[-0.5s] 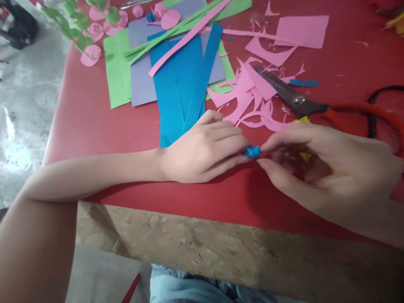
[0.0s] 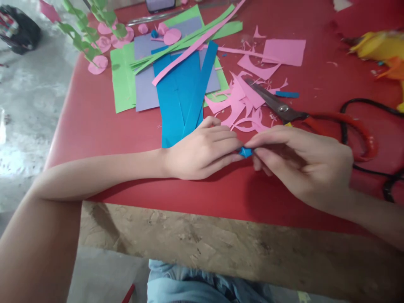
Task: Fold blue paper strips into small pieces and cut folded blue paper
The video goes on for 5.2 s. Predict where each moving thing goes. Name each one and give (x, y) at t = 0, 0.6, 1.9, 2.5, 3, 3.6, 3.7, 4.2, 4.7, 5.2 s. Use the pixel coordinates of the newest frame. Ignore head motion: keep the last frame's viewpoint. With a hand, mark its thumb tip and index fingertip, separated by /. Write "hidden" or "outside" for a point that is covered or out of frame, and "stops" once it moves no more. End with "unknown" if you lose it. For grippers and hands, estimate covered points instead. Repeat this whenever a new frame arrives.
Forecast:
small folded blue paper star: (246, 152) (244, 149) (241, 152) (239, 156) (239, 161) stops
left hand: (242, 158)/(234, 156) (240, 157)/(228, 158) (240, 155)/(226, 160) (236, 157)/(222, 160) (234, 155)/(219, 165) (237, 160)/(221, 165) (239, 162)/(221, 165) (235, 156)/(226, 157) (234, 154)/(220, 160) (231, 154)/(217, 164)
right hand: (256, 149)/(248, 151) (252, 149)/(251, 150) (247, 154)/(243, 157) (247, 154)/(244, 166) (245, 158)/(241, 171) (243, 159)/(243, 168) (243, 162)/(242, 167) (247, 156)/(241, 159) (245, 156)/(244, 166) (243, 158)/(240, 170)

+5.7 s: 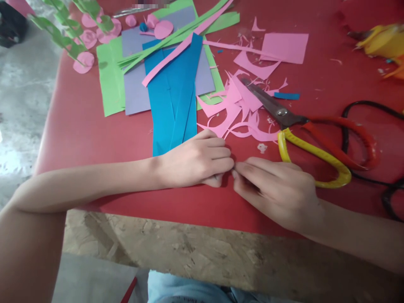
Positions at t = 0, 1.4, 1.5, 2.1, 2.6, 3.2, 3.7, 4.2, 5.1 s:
small folded blue paper star: hidden (230, 174) (231, 174) (231, 176) (241, 168) (237, 153) (132, 30) stops
wide blue paper sheet: (171, 101) (171, 101) (171, 101) (171, 101) (171, 101) (171, 101) (171, 101) (171, 101) (212, 186)
left hand: (224, 161)/(212, 173) (228, 168)/(209, 176) (229, 169)/(208, 177) (226, 170)/(209, 178) (238, 177)/(243, 162) (233, 152)/(241, 140) (135, 37)/(133, 27) (155, 86)/(167, 83) (172, 174)/(193, 172)
right hand: (236, 167)/(238, 182) (235, 176)/(235, 187) (235, 176)/(235, 188) (234, 176)/(236, 187) (245, 170)/(242, 178) (239, 167)/(232, 168) (234, 165)/(228, 177) (230, 177)/(213, 174) (226, 166)/(222, 138)

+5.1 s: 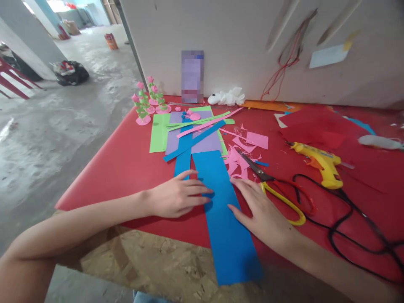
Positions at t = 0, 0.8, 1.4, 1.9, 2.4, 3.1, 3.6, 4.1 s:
wide blue paper sheet: (223, 210) (236, 168) (277, 143) (286, 160) (285, 164) (283, 162) (282, 169) (284, 161)
left hand: (196, 199)/(209, 201) (205, 192)/(221, 163) (250, 179)/(234, 140) (238, 156)/(235, 152) (242, 165)/(230, 144) (237, 159)/(230, 157) (238, 162)/(237, 157) (243, 170)/(238, 153)
right hand: (231, 201)/(228, 181) (264, 150)/(267, 146) (258, 163)/(251, 171) (250, 176)/(247, 180) (245, 174)/(254, 187) (247, 176)/(260, 196) unknown

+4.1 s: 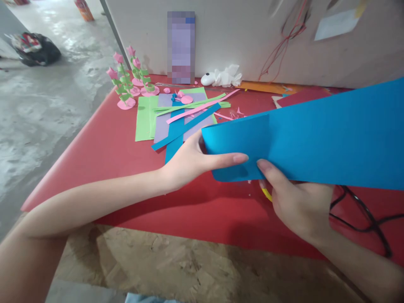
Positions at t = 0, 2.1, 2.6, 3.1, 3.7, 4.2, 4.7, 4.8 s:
wide blue paper sheet: (294, 143) (284, 143) (285, 149) (285, 158) (282, 153) (281, 153) (283, 148) (284, 147)
left hand: (244, 155)/(237, 136) (244, 151)/(227, 139) (245, 154)/(229, 141) (251, 161)/(227, 147) (250, 157)/(228, 148) (249, 159)/(227, 149) (242, 155)/(226, 148) (242, 154)/(227, 146)

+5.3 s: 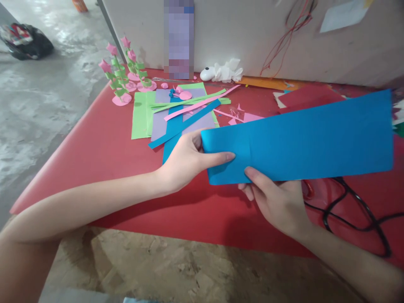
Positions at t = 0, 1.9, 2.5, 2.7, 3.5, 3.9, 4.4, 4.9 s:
wide blue paper sheet: (290, 145) (285, 124) (269, 116) (245, 108) (242, 96) (237, 93) (248, 82) (282, 95)
left hand: (242, 160)/(225, 145) (239, 175)/(207, 181) (233, 178)/(216, 194) (235, 167)/(217, 179) (238, 166)/(217, 183) (241, 157)/(210, 173) (236, 158)/(204, 175) (245, 162)/(216, 173)
right hand: (240, 167)/(244, 184) (260, 156)/(275, 164) (252, 151)/(252, 152) (243, 169)/(252, 172) (240, 173)/(249, 188) (243, 163)/(244, 182) (273, 165)/(251, 193) (252, 163)/(268, 187)

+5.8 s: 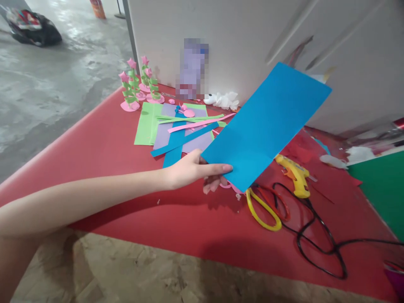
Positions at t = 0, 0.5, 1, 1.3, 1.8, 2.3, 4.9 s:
wide blue paper sheet: (265, 125) (260, 128) (264, 124) (264, 130) (261, 128) hidden (328, 131)
left hand: (239, 169)/(223, 185) (235, 170)/(225, 183) (239, 176)/(227, 187) (238, 183)/(215, 195) (236, 172)/(219, 187) (234, 206)/(213, 217) (253, 157)/(269, 135)

